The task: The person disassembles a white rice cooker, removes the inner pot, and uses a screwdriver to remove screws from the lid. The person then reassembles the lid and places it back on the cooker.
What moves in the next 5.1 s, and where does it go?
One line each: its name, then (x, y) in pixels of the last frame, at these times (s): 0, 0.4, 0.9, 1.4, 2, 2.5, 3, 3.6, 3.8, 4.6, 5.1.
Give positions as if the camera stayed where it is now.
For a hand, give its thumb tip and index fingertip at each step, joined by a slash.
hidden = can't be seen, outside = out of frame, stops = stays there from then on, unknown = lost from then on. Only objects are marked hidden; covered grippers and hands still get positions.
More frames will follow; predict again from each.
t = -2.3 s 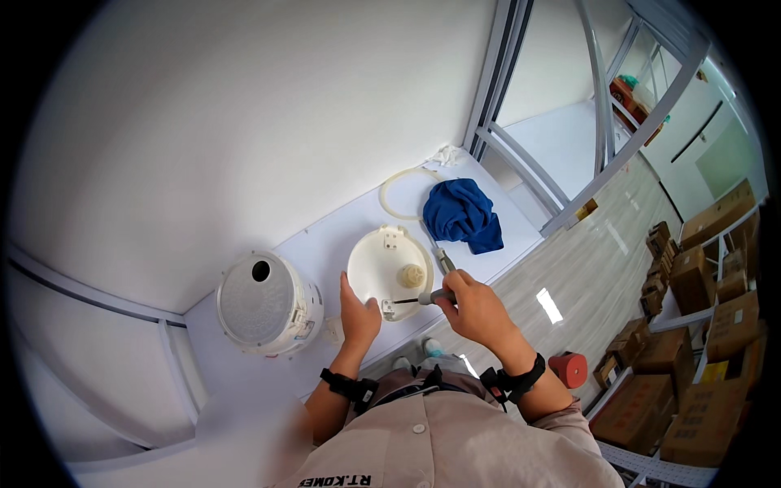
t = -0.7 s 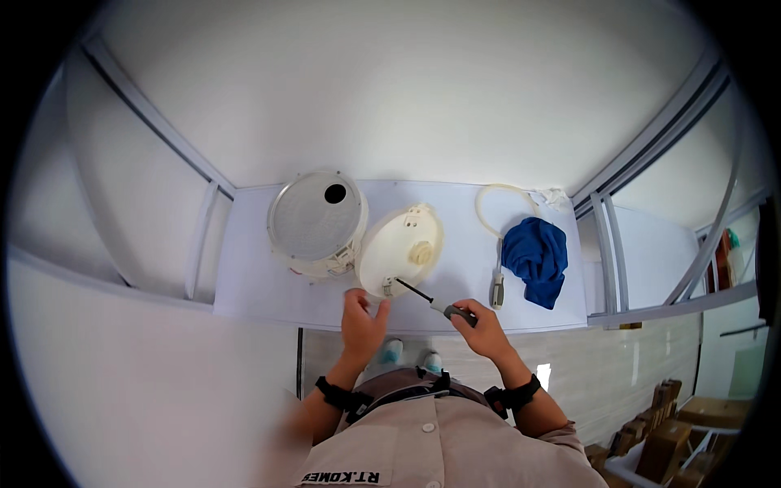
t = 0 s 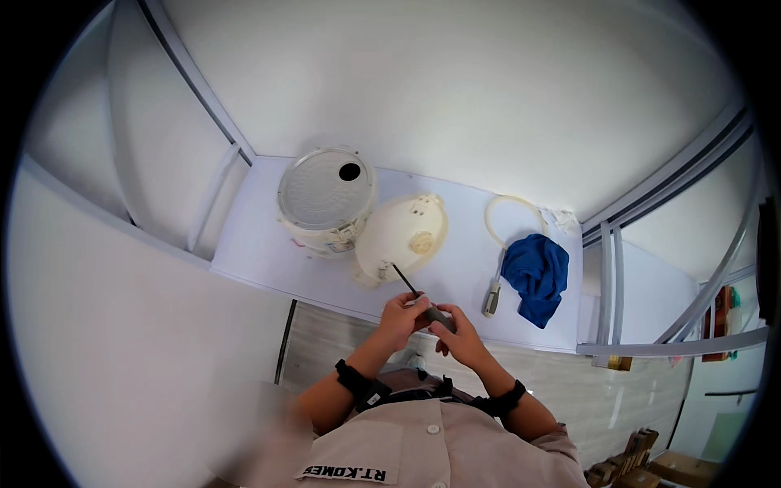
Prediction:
round cream rice cooker lid: (402, 238) (406, 237) (406, 233) (406, 231) (409, 229) (412, 225) (429, 233) (429, 233) (429, 233) (423, 231) (413, 254)
gray-handled screwdriver with black shaft: (423, 301) (425, 302) (420, 307) (418, 303) (424, 301) (441, 306) (472, 320) (501, 327) (503, 327) (496, 317) (472, 309)
left hand: (425, 296)/(426, 296) (430, 303)/(426, 297) (422, 305)/(421, 295) (418, 301)/(419, 290) (389, 262)/(397, 262) (403, 265)/(407, 267) (429, 284)/(431, 288) (456, 299)/(452, 291) (453, 294)/(447, 284) (411, 266)/(408, 260) (393, 290)/(387, 281)
right hand: (436, 325)/(438, 307) (431, 331)/(438, 309) (428, 327)/(429, 313) (433, 323)/(426, 316) (431, 330)/(438, 309) (456, 327)/(453, 317) (499, 334)/(493, 330) (525, 344)/(520, 338) (526, 343)/(521, 337) (521, 331)/(515, 326) (492, 322)/(494, 310)

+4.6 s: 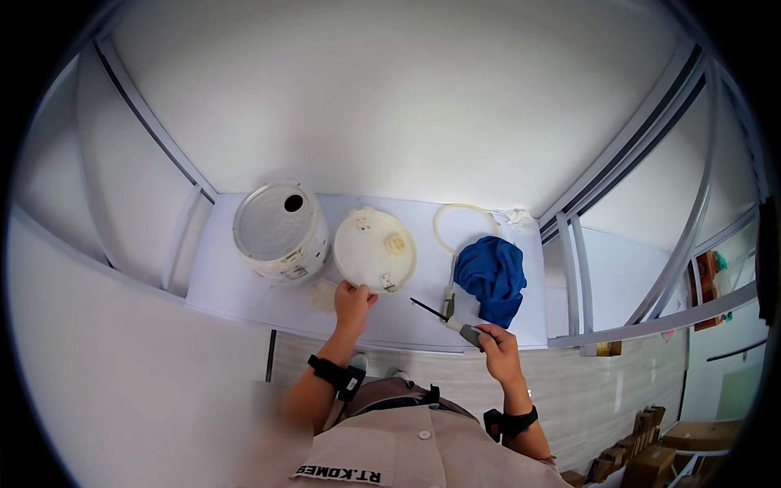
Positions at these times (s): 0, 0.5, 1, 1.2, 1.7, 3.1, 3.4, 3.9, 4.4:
round cream rice cooker lid: (375, 250) (367, 273) (371, 273) (371, 274) (367, 279) (367, 276) (367, 276) (361, 272) (356, 273)
gray-handled screwdriver with black shaft: (453, 323) (422, 319) (415, 318) (414, 319) (408, 323) (397, 313) (388, 306) (382, 311) (393, 312)
left hand: (366, 285)/(364, 280) (351, 310)/(346, 302) (376, 308)/(357, 298) (373, 310)/(349, 297) (373, 311)/(336, 290) (370, 310)/(332, 287) (369, 309)/(332, 286) (365, 311)/(341, 282) (394, 321)/(395, 302)
right hand: (480, 334)/(474, 330) (443, 328)/(445, 316) (430, 323)/(434, 314) (431, 324)/(434, 315) (428, 329)/(429, 322) (411, 316)/(415, 301) (394, 308)/(412, 305) (395, 326)/(397, 306) (403, 323)/(413, 304)

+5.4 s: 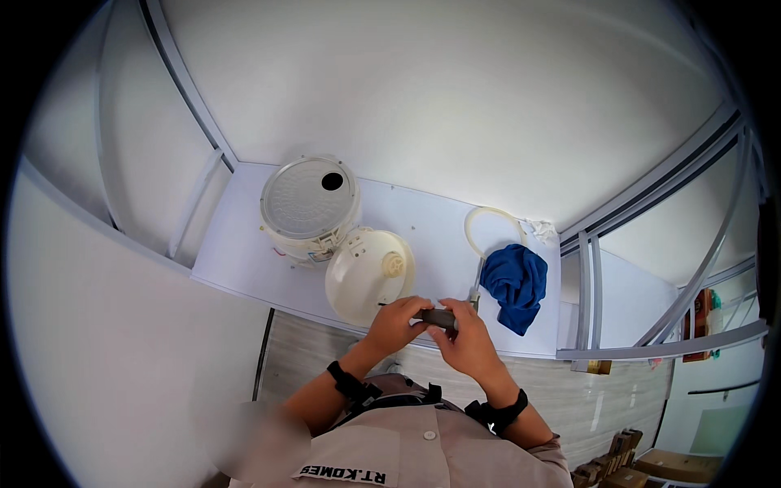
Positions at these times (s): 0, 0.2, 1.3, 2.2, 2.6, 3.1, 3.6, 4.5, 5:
round cream rice cooker lid: (371, 276) (370, 276) (366, 262) (373, 253) (369, 254) (370, 255) (373, 256) (382, 250) (391, 259)
gray-handled screwdriver with black shaft: (421, 314) (423, 314) (416, 313) (418, 310) (414, 307) (414, 308) (415, 311) (436, 310) (467, 312)
left hand: (429, 329)/(430, 304) (428, 326)/(434, 300) (423, 328)/(427, 311) (357, 289)/(342, 281) (353, 290)/(336, 283) (353, 290)/(337, 282) (354, 291)/(338, 281) (364, 285)/(346, 271) (365, 278)/(345, 268)
right hand: (434, 331)/(440, 308) (437, 325)/(448, 305) (432, 323)/(434, 317) (429, 326)/(436, 316) (427, 316)/(434, 302) (429, 321)/(434, 306) (428, 328)/(432, 314) (448, 331)/(452, 316) (472, 330)/(479, 319)

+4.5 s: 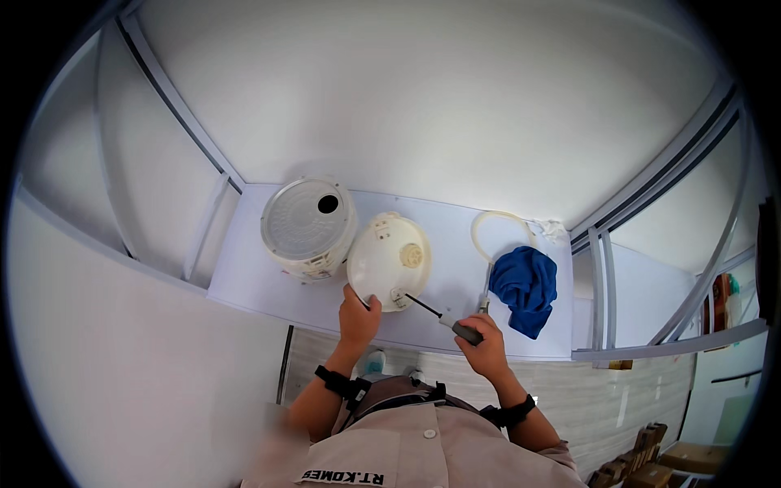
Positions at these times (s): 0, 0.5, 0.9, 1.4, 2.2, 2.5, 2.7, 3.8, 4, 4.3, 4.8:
round cream rice cooker lid: (389, 262) (400, 270) stops
gray-handled screwdriver with black shaft: (445, 318) (478, 318) (484, 331) (484, 344) (503, 349) (504, 352) (504, 353) (442, 327) (438, 325) stops
left hand: (374, 297)/(356, 284) (375, 290)/(355, 281) (399, 295)/(381, 275) (443, 307)/(446, 309) (444, 320)/(443, 315) (442, 316)/(441, 311) (440, 316)/(439, 309) (398, 303)/(388, 297) (398, 301)/(388, 294) (400, 302)/(389, 292) (401, 308)/(392, 299)
right hand: (458, 339)/(461, 324) (484, 336)/(491, 325) (490, 349)/(496, 337) (492, 359)/(497, 348) (509, 367)/(516, 356) (511, 371)/(517, 359) (510, 370)/(517, 359) (453, 341)/(457, 329) (450, 340)/(454, 328) (449, 340)/(452, 331) (439, 332)/(446, 330)

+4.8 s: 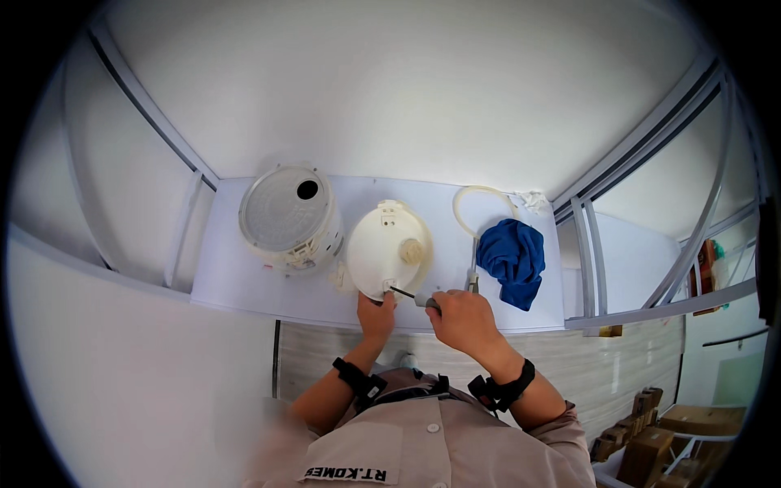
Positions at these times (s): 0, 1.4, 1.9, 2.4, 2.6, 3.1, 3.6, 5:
gray-handled screwdriver with black shaft: (426, 301) (425, 288) (422, 290) (424, 292) (427, 285) (426, 289) (412, 279) (446, 258)
left hand: (389, 292)/(378, 282) (390, 284)/(376, 281) (389, 284)/(375, 281) (387, 282)/(374, 276) (383, 282)/(371, 274) (384, 282)/(372, 280) (382, 276)/(379, 269) (377, 269)/(380, 261)
right hand: (432, 311)/(439, 308) (437, 296)/(443, 281) (440, 305)/(439, 284) (436, 301)/(438, 283) (446, 301)/(447, 285) (430, 302)/(437, 277) (420, 290)/(426, 266) (447, 262)/(460, 237)

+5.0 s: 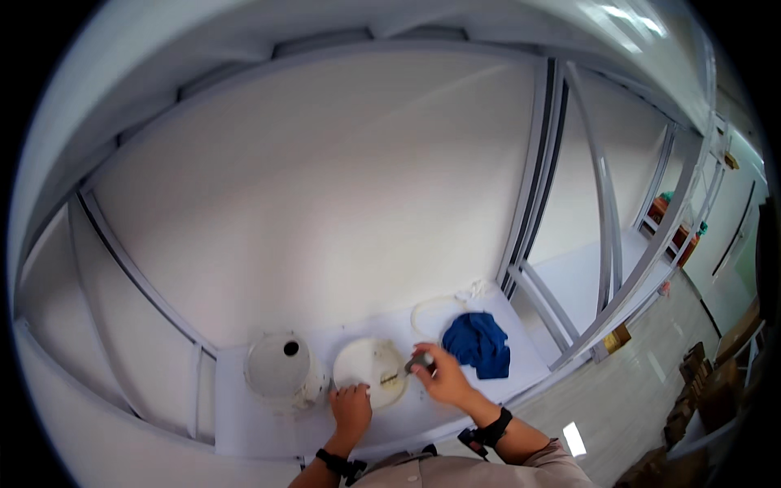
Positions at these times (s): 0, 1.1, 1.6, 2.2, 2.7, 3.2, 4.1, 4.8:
round cream rice cooker lid: (370, 372) (370, 375) (371, 373) (371, 387) (371, 392) (370, 401) stops
gray-handled screwdriver with black shaft: (411, 366) (478, 379) (439, 370) (423, 380) (423, 395) (425, 397) (413, 383) (409, 384)
left hand: (368, 396)/(368, 390) (412, 400)/(415, 390) (376, 412)/(371, 407) (379, 401)/(377, 394) (390, 406)/(386, 395) stops
right hand: (413, 369)/(415, 346) (491, 378)/(497, 363) (454, 371)/(461, 355) (433, 383)/(441, 369) (432, 399)/(441, 387) (433, 403)/(444, 391) (421, 387)/(431, 375) (415, 388)/(424, 375)

